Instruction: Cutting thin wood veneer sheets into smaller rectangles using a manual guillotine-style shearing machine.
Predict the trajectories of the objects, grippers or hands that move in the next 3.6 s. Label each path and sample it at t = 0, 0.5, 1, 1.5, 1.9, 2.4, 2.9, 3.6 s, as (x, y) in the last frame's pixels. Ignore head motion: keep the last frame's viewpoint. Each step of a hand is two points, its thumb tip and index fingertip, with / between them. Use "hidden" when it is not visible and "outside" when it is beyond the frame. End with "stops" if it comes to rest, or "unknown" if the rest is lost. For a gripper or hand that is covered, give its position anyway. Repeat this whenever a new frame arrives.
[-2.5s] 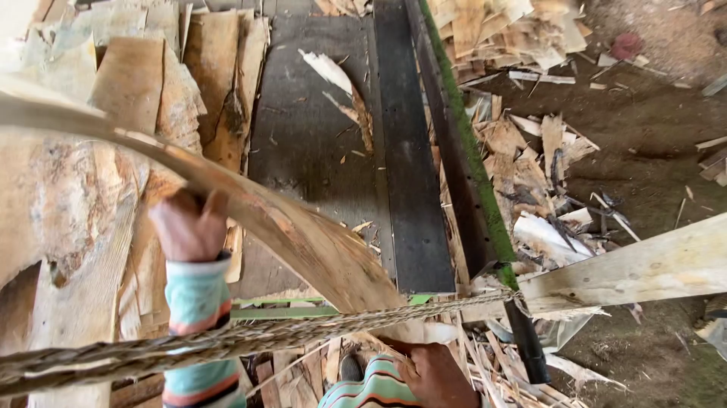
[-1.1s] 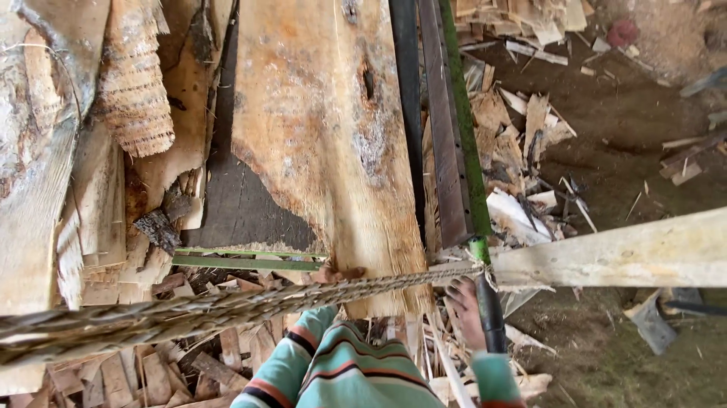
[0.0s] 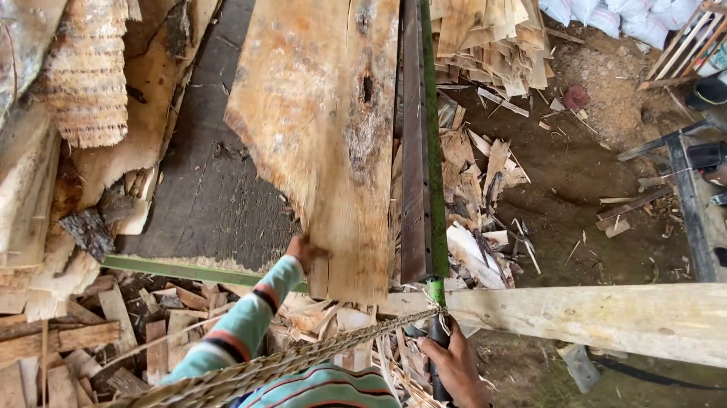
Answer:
large knotted veneer sheet: (329, 125) (344, 123) (339, 134) (347, 129) (347, 129) (347, 129) (343, 134) (329, 178)
green cutter blade lever with black handle: (423, 170) (420, 171) (413, 173) (426, 174) (439, 179) (415, 157) (433, 170) (449, 189)
left hand: (323, 233)/(323, 231) (343, 228)/(329, 215) (344, 221)/(327, 208) (421, 334)/(430, 324) (499, 385)/(499, 329) (437, 341)/(433, 314) (344, 230)/(303, 202) (331, 296)/(312, 266)
right hand: (418, 336)/(432, 318) (414, 333)/(421, 323) (403, 328)/(414, 321) (418, 333)/(422, 325) (422, 332)/(426, 325) (417, 345)/(423, 339) (424, 324)/(432, 328) (377, 307)/(369, 306)

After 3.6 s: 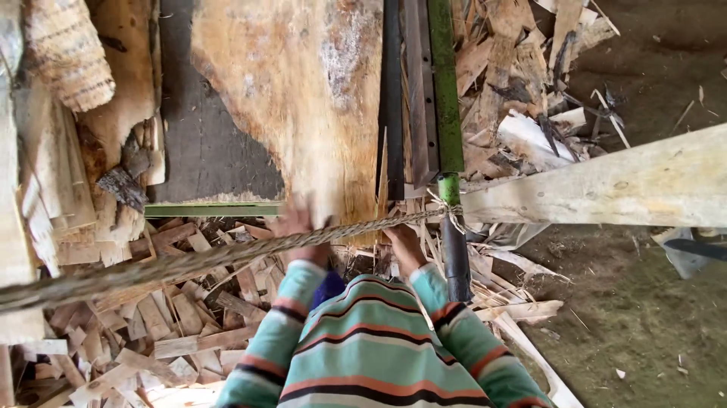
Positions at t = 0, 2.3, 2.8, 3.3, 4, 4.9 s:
large knotted veneer sheet: (307, 96) (334, 98) (104, 60) outside outside outside
orange-tinted veneer piece: (15, 149) (15, 149) (15, 149) (52, 130) (94, 109) (107, 126)
left hand: (332, 217)/(308, 190) (277, 139)/(286, 138) (116, 166)/(80, 133) outside (38, 266)/(25, 261) (112, 251)/(123, 246)

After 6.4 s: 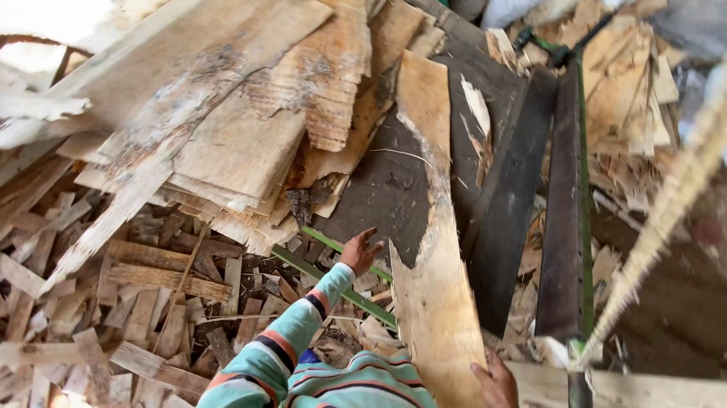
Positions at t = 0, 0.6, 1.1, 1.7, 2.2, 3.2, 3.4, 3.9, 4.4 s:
orange-tinted veneer piece: (435, 210) (436, 259) (473, 242) (534, 107) (402, 262) (351, 146) (374, 147) (371, 160) (367, 165)
pale jagged veneer piece: hidden hidden hidden hidden (460, 174) (439, 191) (447, 194) (441, 202) (433, 206)
left hand: (383, 244)/(373, 228) (393, 217)/(404, 189) (461, 177)/(485, 172) (578, 37)/(600, 24) (427, 71)/(421, 65) (384, 187)/(381, 188) (401, 184)/(395, 180) (390, 194)/(385, 192) (386, 195)/(384, 197)
right hand: (474, 365)/(480, 349) outside outside (488, 223)/(487, 230) (468, 227)/(476, 218) (511, 335)/(499, 333) (526, 341)/(526, 343) (543, 341)/(553, 341) (546, 349)/(556, 348)

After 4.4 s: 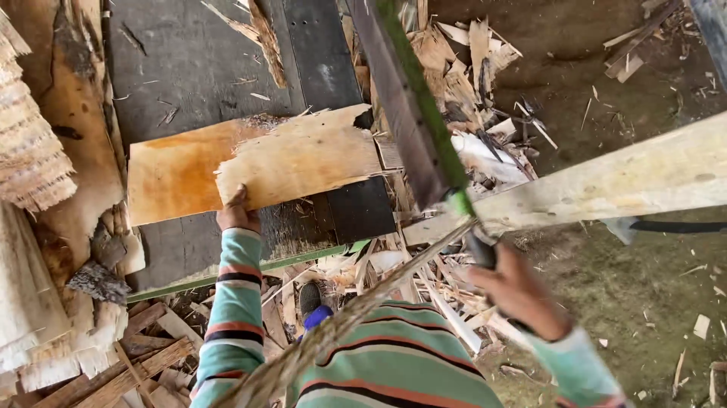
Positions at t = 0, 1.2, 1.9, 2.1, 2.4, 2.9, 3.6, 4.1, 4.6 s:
green cutter blade lever with black handle: (409, 102) (394, 96) (401, 98) (399, 94) (400, 102) (389, 99) (393, 100) (406, 105) (411, 96)
orange-tinted veneer piece: (187, 172) (121, 248) (121, 248) (121, 248) (121, 248) (140, 212) (245, 221) (282, 204) (301, 204)
pale jagged veneer piece: (298, 156) (161, 148) (169, 142) (164, 143) (99, 93) (69, 69) stops
left hand: (240, 185)/(240, 188) (215, 222)/(201, 220) (230, 197)/(191, 188) (212, 196)/(213, 205) (45, 157)/(76, 165) (213, 306)/(167, 259) (290, 277)/(294, 256) (284, 283)/(275, 271) (302, 274)/(289, 252)
right hand: (467, 272)/(478, 259) (443, 270)/(459, 259) (454, 267)/(477, 261) (457, 265)/(477, 258) (454, 268)/(476, 265) (454, 265)/(473, 261) (447, 270)/(464, 265) (451, 271)/(464, 258) (457, 279)/(459, 256)

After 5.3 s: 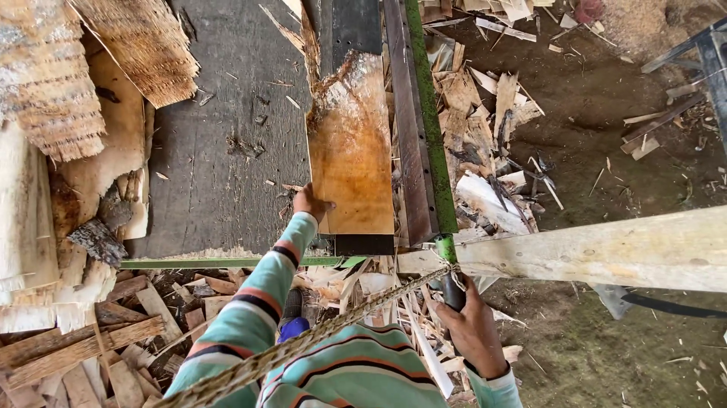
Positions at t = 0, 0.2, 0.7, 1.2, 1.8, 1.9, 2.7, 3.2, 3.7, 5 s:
orange-tinted veneer piece: (352, 147) (356, 140) (356, 136) (354, 135) (254, 169) (222, 172) (271, 177) (251, 119) (344, 155) (360, 132)
left hand: (338, 196)/(310, 179) (341, 194)/(320, 174) (342, 173)/(321, 173) (344, 190)/(324, 178) (262, 241)/(245, 233) (232, 246)/(218, 240) (330, 250)/(301, 207) (243, 225)/(241, 206) (317, 219)/(310, 203) (350, 192)/(335, 172)
right hand: (439, 304)/(435, 292) (435, 297)/(457, 270) (451, 293)/(465, 273) (423, 293)/(434, 283) (425, 294)/(443, 276) (425, 295)/(446, 277) (432, 298)/(458, 286) (434, 305)/(456, 287) (431, 300)/(451, 278) (427, 296)/(449, 279)

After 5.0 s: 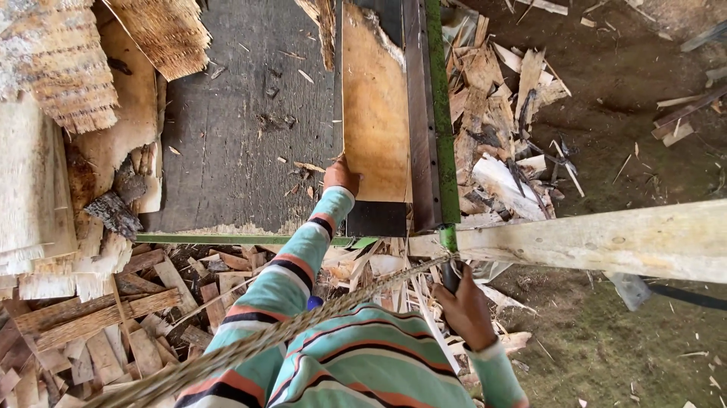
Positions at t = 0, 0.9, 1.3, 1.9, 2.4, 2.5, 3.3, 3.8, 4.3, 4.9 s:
green cutter blade lever with black handle: (429, 119) (434, 115) (434, 108) (432, 109) (434, 109) (435, 108) (422, 114) (450, 123) stops
orange-tinted veneer piece: (376, 113) (352, 122) (338, 128) (307, 150) (313, 152) (313, 153) (238, 161) (254, 200) (375, 167) (381, 140)
left hand: (362, 175)/(348, 154) (318, 187)/(312, 176) (288, 190)/(286, 182) (273, 245)/(295, 225) (270, 235)/(275, 238) (275, 233)/(274, 236) (147, 226)/(138, 214) (128, 156)/(131, 143) (305, 157)/(317, 152) (361, 222)/(344, 185)
right hand: (436, 286)/(459, 270) (438, 289)/(454, 281) (443, 290)/(456, 279) (441, 289)/(455, 281) (441, 292)/(455, 290) (443, 292)/(458, 290) (447, 285)/(440, 288) (395, 287)/(404, 271) (380, 279)/(378, 268) (487, 276)/(464, 269)

